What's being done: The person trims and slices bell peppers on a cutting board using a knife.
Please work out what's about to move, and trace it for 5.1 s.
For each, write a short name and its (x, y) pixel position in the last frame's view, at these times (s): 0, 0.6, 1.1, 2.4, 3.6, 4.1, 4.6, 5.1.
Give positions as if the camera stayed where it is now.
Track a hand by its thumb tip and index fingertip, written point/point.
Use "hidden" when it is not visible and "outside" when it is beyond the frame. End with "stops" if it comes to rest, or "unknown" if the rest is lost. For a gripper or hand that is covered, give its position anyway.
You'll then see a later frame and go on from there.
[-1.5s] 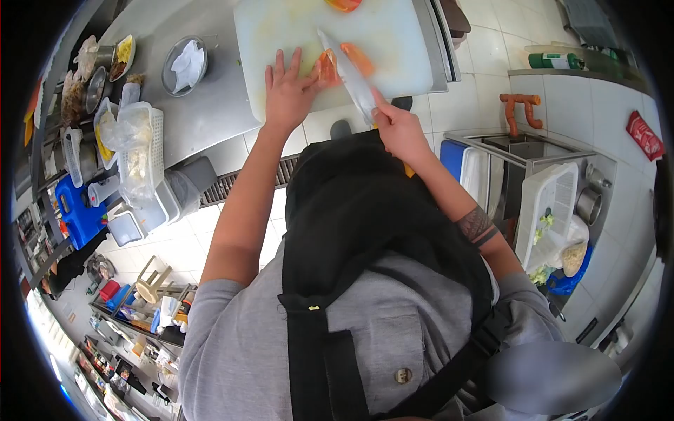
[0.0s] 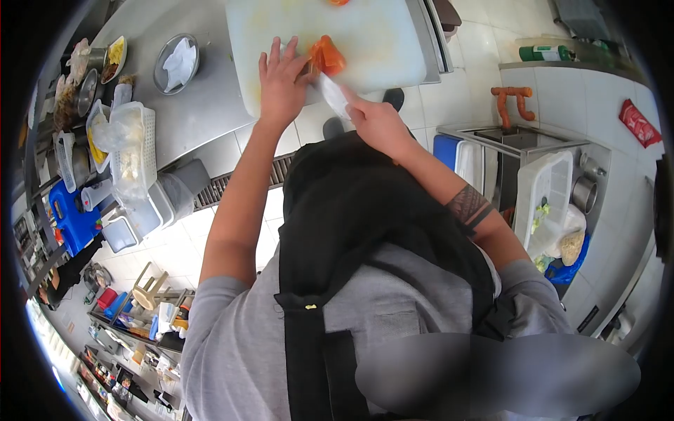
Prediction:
chef's knife with yellow handle: (337, 99) (340, 100) (382, 102) (361, 66) (350, 68) (345, 72) (344, 76) (339, 81)
large red-orange pepper piece: (330, 56) (330, 56) hidden (328, 45) (334, 41) (334, 43) stops
small pepper trimming: (314, 65) (307, 22) outside hidden hidden hidden hidden hidden
left hand: (310, 72)/(311, 60) (298, 22)/(302, 19) outside (313, 63)/(300, 51) (319, 69)/(295, 44) (319, 71)/(296, 45) unknown
right hand: (350, 109)/(341, 88) (381, 123)/(365, 96) (409, 122)/(396, 96) (383, 93)/(380, 71) (370, 90)/(365, 75) (363, 94)/(359, 79) (362, 96)/(360, 79) (356, 97)/(354, 78)

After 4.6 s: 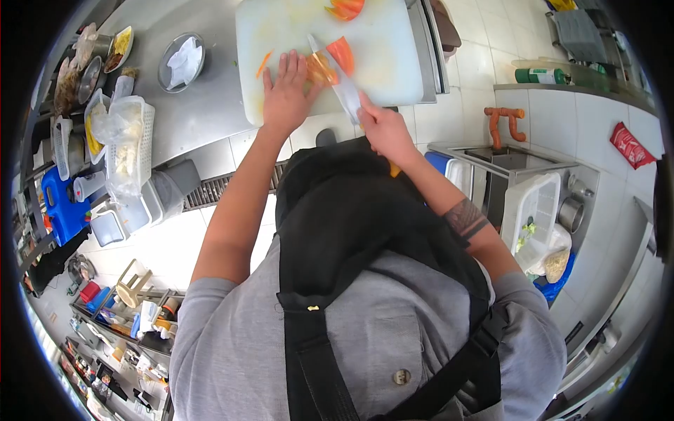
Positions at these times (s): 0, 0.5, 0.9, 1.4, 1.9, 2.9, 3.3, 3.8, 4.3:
chef's knife with yellow handle: (344, 92) (340, 96) (338, 95) (335, 99) (341, 97) (387, 108) (387, 95) (399, 86) (402, 90)
pithy pepper trimming: hidden hidden (319, 70) (315, 72) (310, 69) (494, 33) hidden hidden hidden
right hand: (360, 113)/(359, 95) (354, 113)/(353, 94) (354, 109)/(352, 93) (353, 115)/(350, 95) (355, 111)/(350, 92) (406, 130)/(400, 105) (415, 133)/(412, 108) (411, 124)/(418, 125) (414, 128)/(421, 130)

